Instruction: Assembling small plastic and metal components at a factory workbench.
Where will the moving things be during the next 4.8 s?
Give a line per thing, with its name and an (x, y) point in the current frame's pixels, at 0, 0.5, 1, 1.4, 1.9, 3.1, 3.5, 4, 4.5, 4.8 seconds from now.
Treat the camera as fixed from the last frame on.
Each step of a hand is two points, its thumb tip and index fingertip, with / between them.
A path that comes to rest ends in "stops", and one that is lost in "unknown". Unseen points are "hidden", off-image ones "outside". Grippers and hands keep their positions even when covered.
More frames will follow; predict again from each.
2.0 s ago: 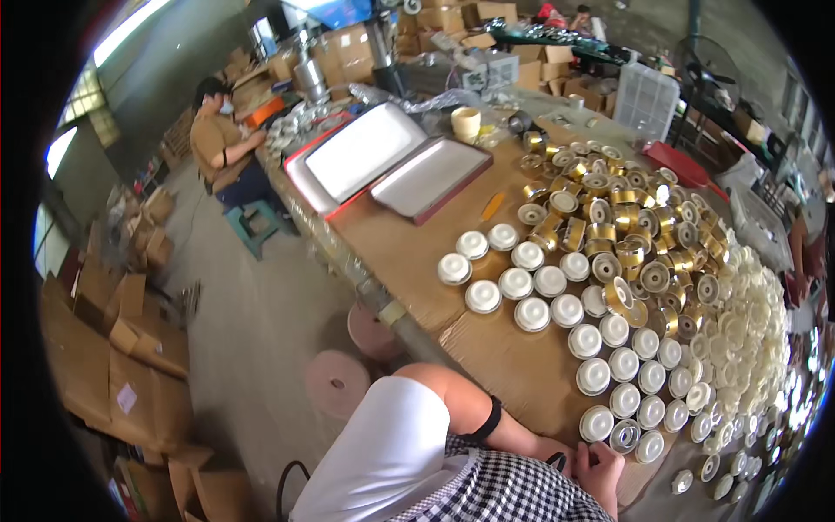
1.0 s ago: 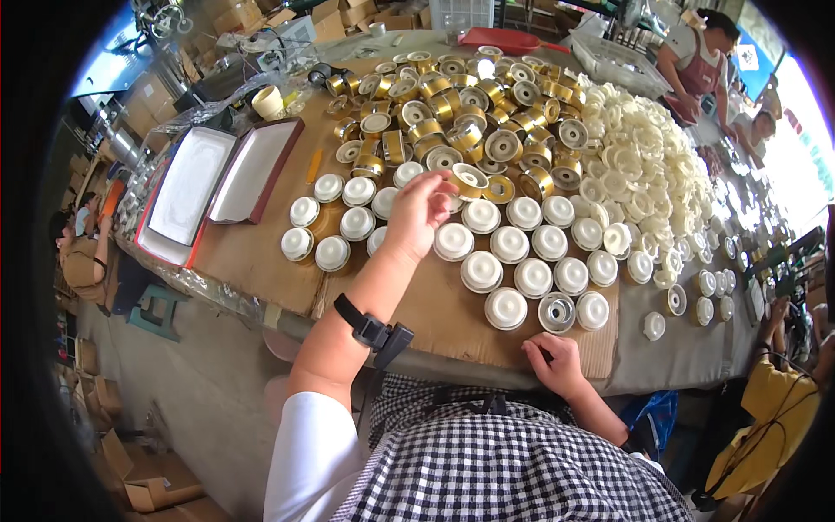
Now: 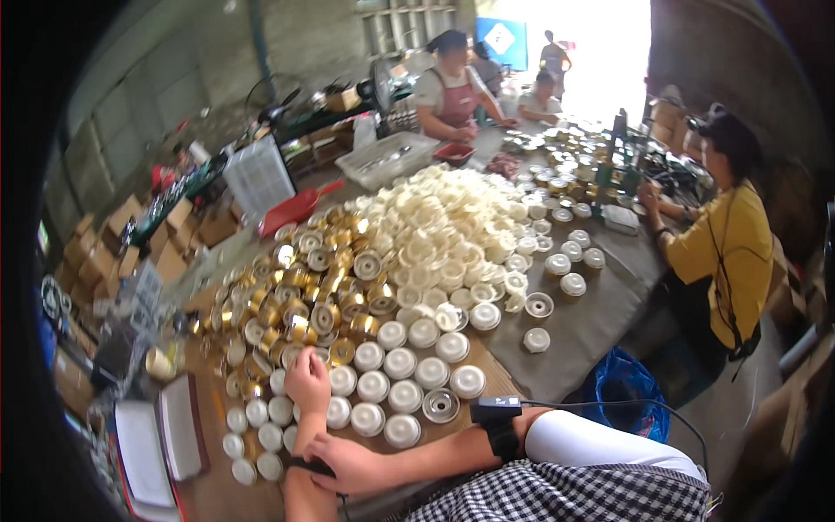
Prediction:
left hand: (314, 359)/(314, 351) (319, 366)/(320, 361) (317, 367)/(318, 362) (317, 368)/(318, 364) (329, 370)/(328, 367) (337, 369)/(336, 365) (338, 368)/(338, 365) (339, 365)/(338, 366) (443, 373)/(450, 365) (485, 391)/(487, 376)
right hand: (319, 479)/(310, 459) (315, 477)/(324, 469) (314, 482)/(317, 471) (317, 489)/(322, 477) (306, 496)/(299, 480) (301, 482)/(303, 469) (295, 495)/(296, 481) (340, 401)/(342, 390) (385, 325)/(388, 299) (387, 329)/(392, 318)

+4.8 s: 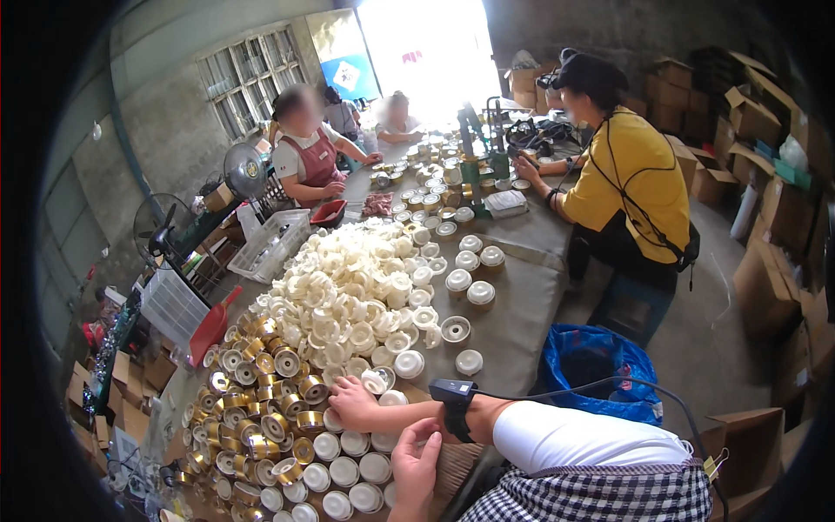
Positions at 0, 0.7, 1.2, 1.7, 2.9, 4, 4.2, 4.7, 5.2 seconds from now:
left hand: (438, 435)/(434, 420) (457, 444)/(445, 430) (460, 447)/(454, 433) (463, 456)/(457, 443) (462, 465)/(461, 449) (449, 448)/(447, 432) (455, 451)/(454, 434) (457, 457)/(453, 437) (449, 453)/(442, 434)

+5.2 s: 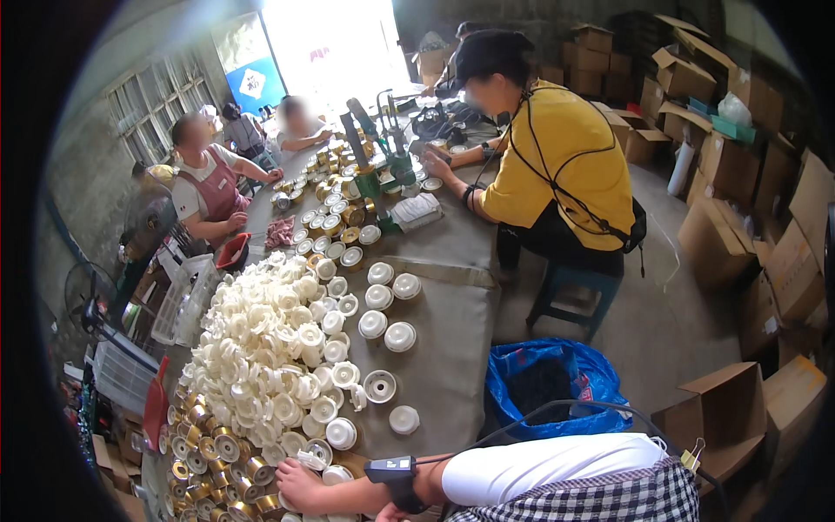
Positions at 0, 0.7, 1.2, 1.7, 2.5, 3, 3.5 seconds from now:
left hand: (410, 521)/(398, 500) (410, 518)/(395, 495) outside/(380, 521) outside outside outside outside

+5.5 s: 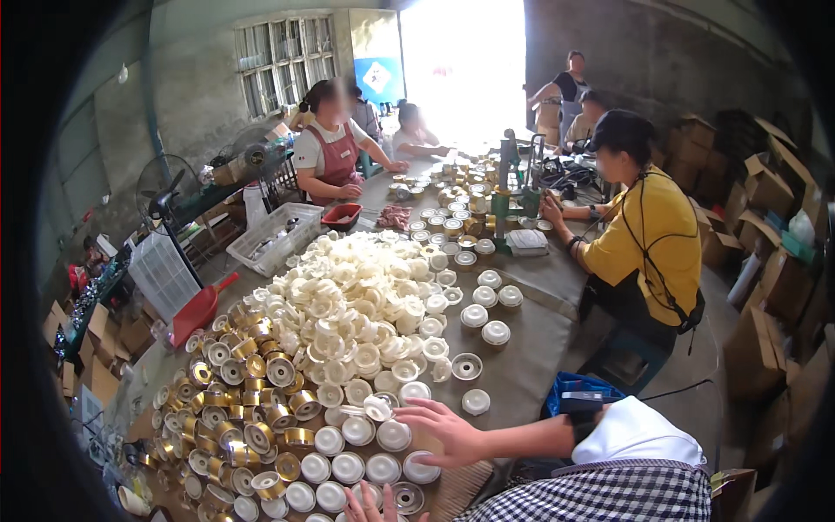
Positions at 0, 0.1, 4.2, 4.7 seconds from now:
right hand: (412, 457)/(395, 416) (429, 470)/(410, 422) (434, 485)/(413, 456) (435, 488)/(413, 457)

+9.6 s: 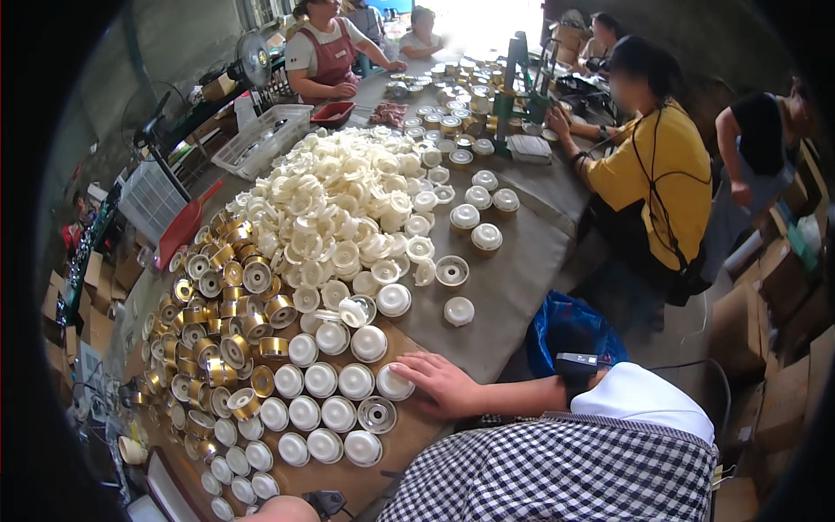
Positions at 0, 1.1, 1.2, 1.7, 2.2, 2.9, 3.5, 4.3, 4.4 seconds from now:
gold cap with white insert: (395, 381) (485, 292) (486, 273) (480, 263) stops
gold cap with white insert: (394, 300) (394, 300) (394, 300) (394, 300) (394, 300) (390, 300) (472, 262) stops
empty metal cap: (451, 271) (451, 271) (451, 271) (451, 271) (429, 247) (424, 242) stops
right hand: (417, 403)/(393, 365) (491, 308)/(494, 269) (490, 290)/(495, 251) (452, 305)/(455, 262) (406, 279)/(405, 241) (398, 320)/(380, 298) (457, 280)/(454, 255) (422, 307)/(414, 289) (428, 297)/(424, 274)

